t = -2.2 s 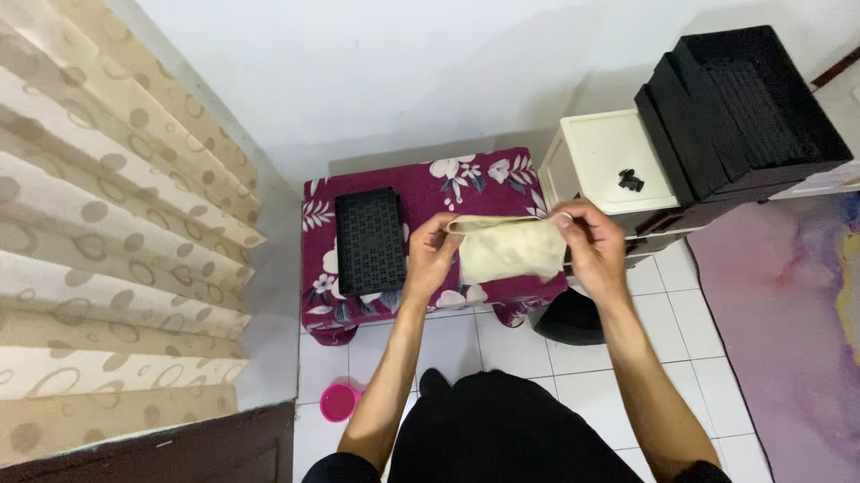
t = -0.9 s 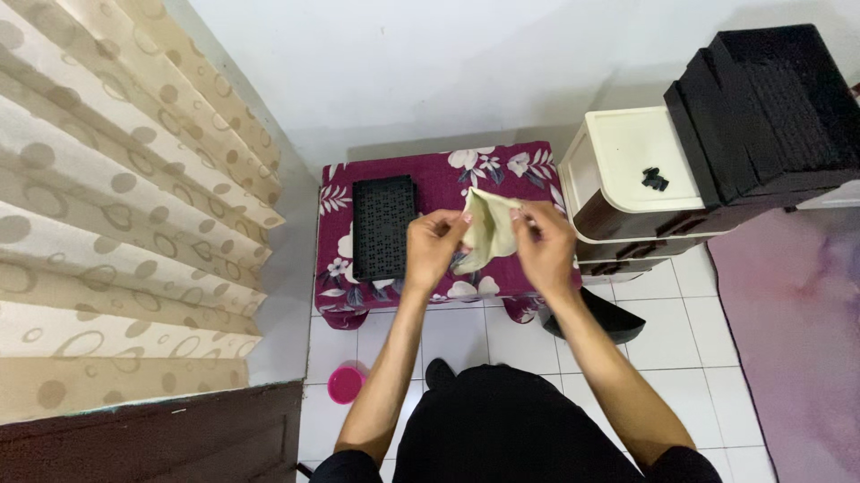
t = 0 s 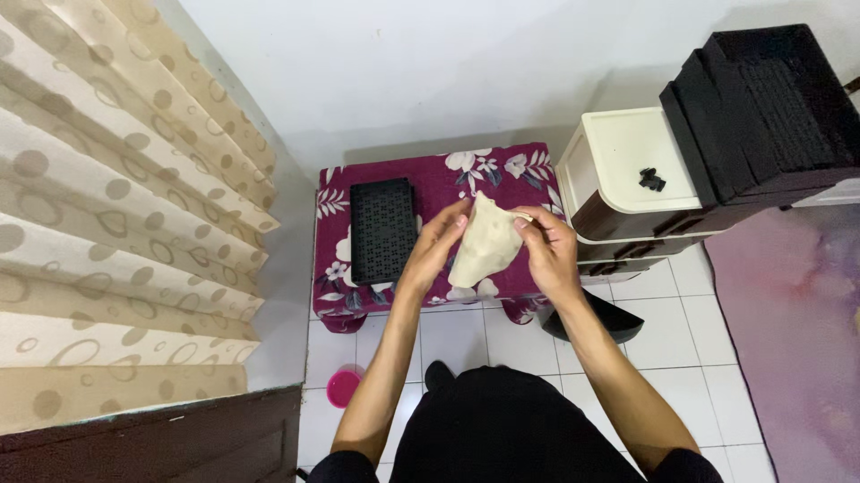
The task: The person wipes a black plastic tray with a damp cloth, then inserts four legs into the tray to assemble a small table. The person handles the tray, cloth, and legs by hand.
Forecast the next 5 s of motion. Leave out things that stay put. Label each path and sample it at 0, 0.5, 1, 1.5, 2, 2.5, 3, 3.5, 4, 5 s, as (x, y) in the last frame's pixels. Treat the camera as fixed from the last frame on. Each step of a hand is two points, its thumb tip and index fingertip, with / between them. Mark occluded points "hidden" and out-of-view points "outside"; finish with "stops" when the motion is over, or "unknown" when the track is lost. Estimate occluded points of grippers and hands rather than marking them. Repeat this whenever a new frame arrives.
pale yellow cloth: (485, 241) (483, 266) (493, 241) (490, 226) (498, 250) (469, 252) (442, 246) (436, 242) (469, 211) (552, 53)
black perforated plastic tray: (382, 232) (382, 232) (382, 232) (382, 232) (382, 232) (382, 232) (382, 232) (374, 184) (358, 116) outside
left hand: (466, 218)/(467, 200) (507, 233)/(511, 225) (456, 223)/(465, 231) (472, 227)/(485, 236) (473, 243)/(485, 233) (455, 246)/(461, 242) (394, 244)/(391, 247) (377, 250)/(375, 241) (387, 243)/(368, 214) (474, 198)/(460, 148)
right hand: (519, 224)/(512, 217) (510, 238)/(511, 212) (525, 218)/(522, 220) (488, 253)/(485, 224) (512, 258)/(508, 248) (476, 297)/(478, 241) (451, 240)/(448, 240) (440, 239)/(440, 240) (482, 207)/(480, 204) (566, 96)/(548, 56)

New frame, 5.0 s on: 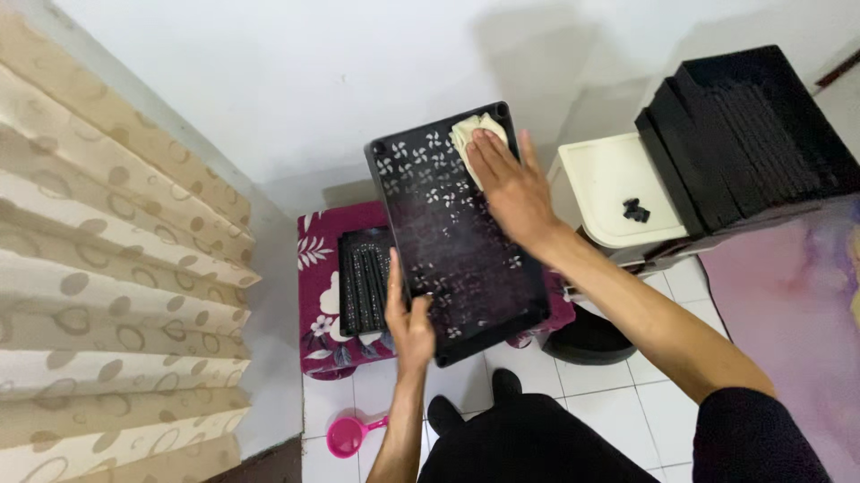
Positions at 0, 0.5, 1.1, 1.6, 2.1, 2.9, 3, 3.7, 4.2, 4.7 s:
pale yellow cloth: (478, 142) (517, 265) (498, 263) (506, 280) (514, 150) (476, 235) (470, 246) (485, 257) (421, 175) (468, 285)
black perforated plastic tray: (457, 233) (452, 217) (405, 189) (439, 185) (485, 227) (505, 236) (501, 235) (511, 235) (513, 232) (515, 202)
left hand: (427, 302)/(403, 251) (426, 272)/(395, 234) (395, 264)/(350, 240) (415, 256)/(378, 225) (445, 268)/(419, 230) (454, 261)/(433, 229) (449, 262)/(430, 231) (486, 252)/(480, 207) (428, 207)/(438, 164) (478, 313)/(490, 290)
right hand: (501, 181)/(475, 147) (531, 275)/(512, 245) (503, 297)/(487, 267) (527, 301)/(503, 283) (526, 199)/(510, 157) (463, 299)/(460, 250) (497, 281)/(497, 247) (556, 253)/(572, 209) (554, 254)/(570, 208) (559, 227)/(579, 192)

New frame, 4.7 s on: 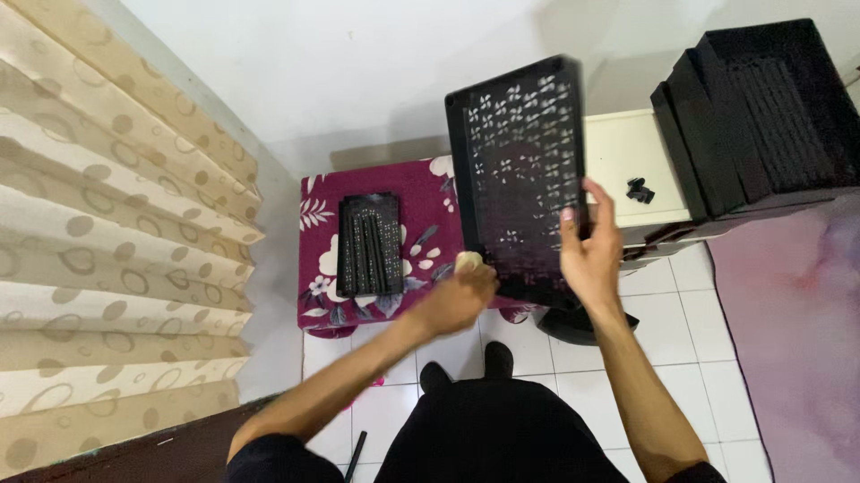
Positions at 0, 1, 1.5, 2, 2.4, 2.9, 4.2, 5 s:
pale yellow cloth: (469, 266) (385, 225) (432, 242) (458, 237) (457, 193) (395, 212) (423, 210) (425, 173)
black perforated plastic tray: (521, 182) (512, 201) (492, 227) (507, 233) (509, 234) (497, 237) (450, 241) (485, 240)
left hand: (476, 293)/(490, 273) (378, 234)/(372, 212) (440, 228)/(437, 205) (440, 235)/(432, 209) (473, 227)/(472, 183) (389, 220)/(379, 196) (456, 234)/(434, 197) (416, 198)/(424, 158)
right hand: (562, 210)/(586, 177) (564, 215)/(573, 195) (506, 243)/(538, 196) (521, 236)/(565, 169) (547, 233)/(577, 171) (551, 228)/(558, 176) (495, 233)/(505, 194) (531, 227)/(532, 244)

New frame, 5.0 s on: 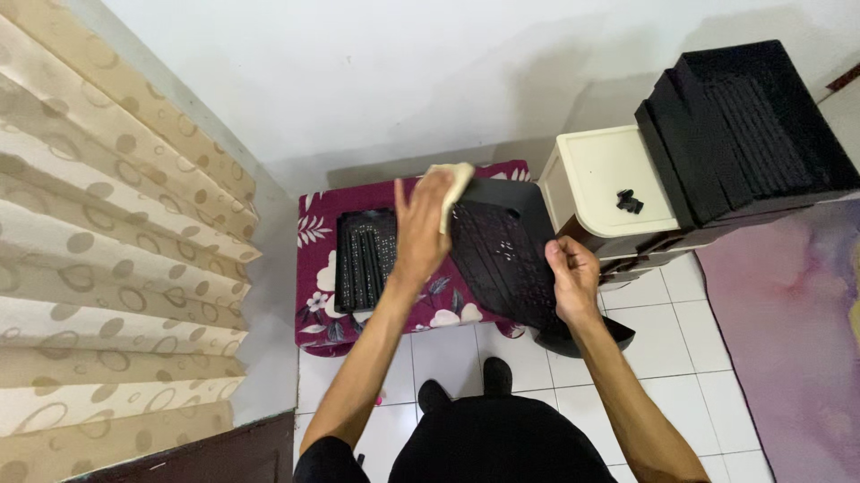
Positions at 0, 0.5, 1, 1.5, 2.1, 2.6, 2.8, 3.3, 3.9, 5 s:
pale yellow cloth: (449, 188) (477, 188) (525, 270) (513, 241) (510, 243) (530, 116) (494, 177) (544, 226) (522, 238) (500, 313)
black perforated plastic tray: (505, 255) (501, 261) (509, 249) (481, 214) (462, 210) (460, 210) (430, 200) (423, 203) (430, 207) (462, 235)
left hand: (438, 212)/(449, 173) (502, 214)/(488, 174) (547, 339)/(538, 266) (454, 260)/(421, 222) (452, 265)/(412, 231) (430, 264)/(399, 234) (405, 257)/(371, 232) (405, 247)/(368, 231) (408, 246)/(372, 227) (455, 261)/(455, 261)
right hand: (552, 244)/(552, 261) (561, 236)/(536, 242) (586, 212)/(554, 208) (561, 197)/(561, 190) (503, 257)/(531, 225) (549, 138)/(542, 101) (515, 211)/(499, 173) (546, 256)/(546, 222) (542, 262)/(530, 232) (517, 321)/(509, 298)

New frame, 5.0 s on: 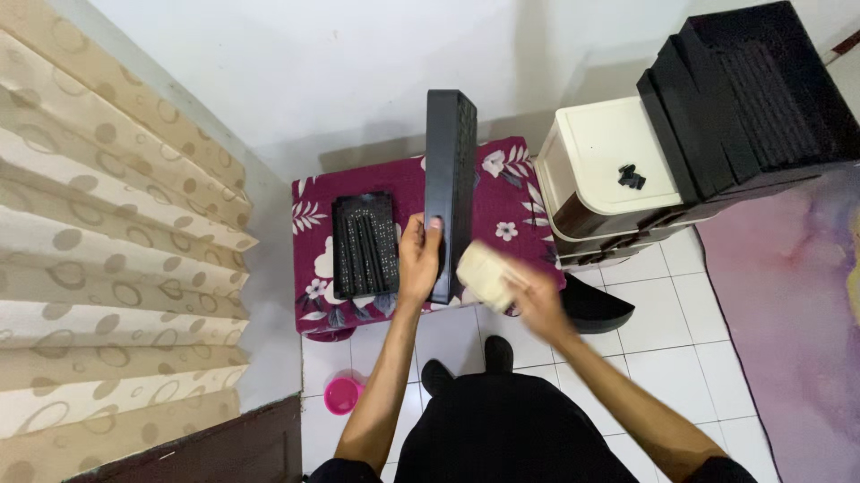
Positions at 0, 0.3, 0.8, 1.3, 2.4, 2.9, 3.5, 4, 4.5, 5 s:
pale yellow cloth: (488, 275) (524, 121) (526, 216) (550, 180) (526, 205) (500, 232) (487, 263) (485, 278) (567, 269) (546, 278)
black perforated plastic tray: (449, 195) (468, 210) (450, 213) (481, 209) (414, 166) (427, 173) (454, 179) (459, 194) (455, 229) (459, 238)
left hand: (440, 221)/(441, 221) (475, 251)/(459, 231) (460, 248)/(450, 232) (522, 266)/(517, 238) (391, 212)/(357, 187) (404, 218)/(370, 195) (432, 226)/(400, 202) (436, 236)/(409, 211) (426, 242)/(415, 222) (427, 247)/(419, 232)
right hand: (504, 283)/(498, 261) (524, 167)/(518, 124) (541, 225)/(540, 203) (526, 196)/(553, 163) (523, 239)/(532, 205) (515, 259)/(500, 239) (511, 287)/(488, 265) (493, 303)/(488, 276) (571, 264)/(576, 256) (551, 272)/(555, 263)

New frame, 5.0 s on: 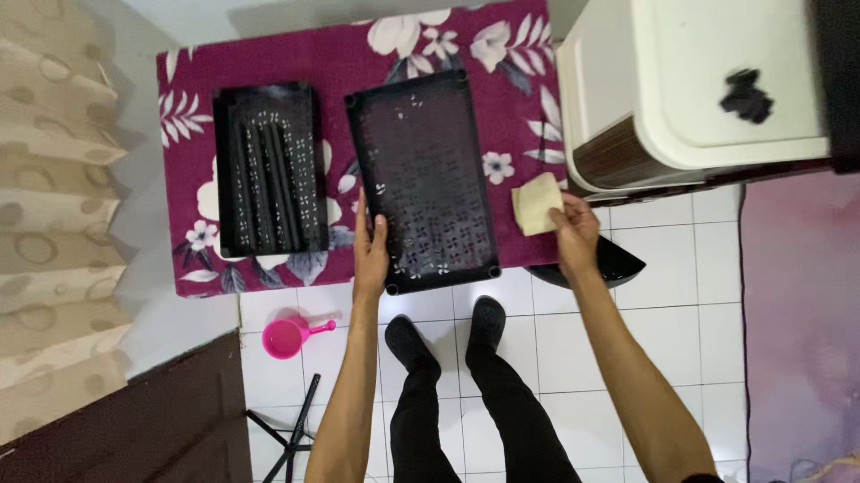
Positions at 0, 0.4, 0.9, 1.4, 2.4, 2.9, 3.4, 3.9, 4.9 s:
pale yellow cloth: (537, 204) (547, 201) (559, 217) (559, 217) (559, 217) (559, 217) (559, 217) (559, 217) (595, 165)
black perforated plastic tray: (423, 184) (426, 184) (459, 164) (442, 193) (438, 208) stops
black plastic tube leg: (271, 185) (271, 185) (271, 185) (271, 185) (271, 185) (268, 243) (256, 245) (426, 243) (550, 210)
left hand: (382, 217)/(365, 190) (380, 214)/(363, 186) (345, 235)/(319, 225) (367, 254)/(351, 228) (343, 259)/(344, 257) (332, 262)/(324, 263) (341, 276)/(338, 265) (440, 235)/(450, 220) (513, 211)/(521, 199)
right hand: (552, 211)/(556, 197) (506, 218)/(517, 192) (486, 220)/(491, 211) (517, 223)/(548, 207) (483, 232)/(498, 207) (360, 289)/(359, 277) (364, 267)/(359, 253) (454, 256)/(450, 244) (607, 194)/(622, 185)

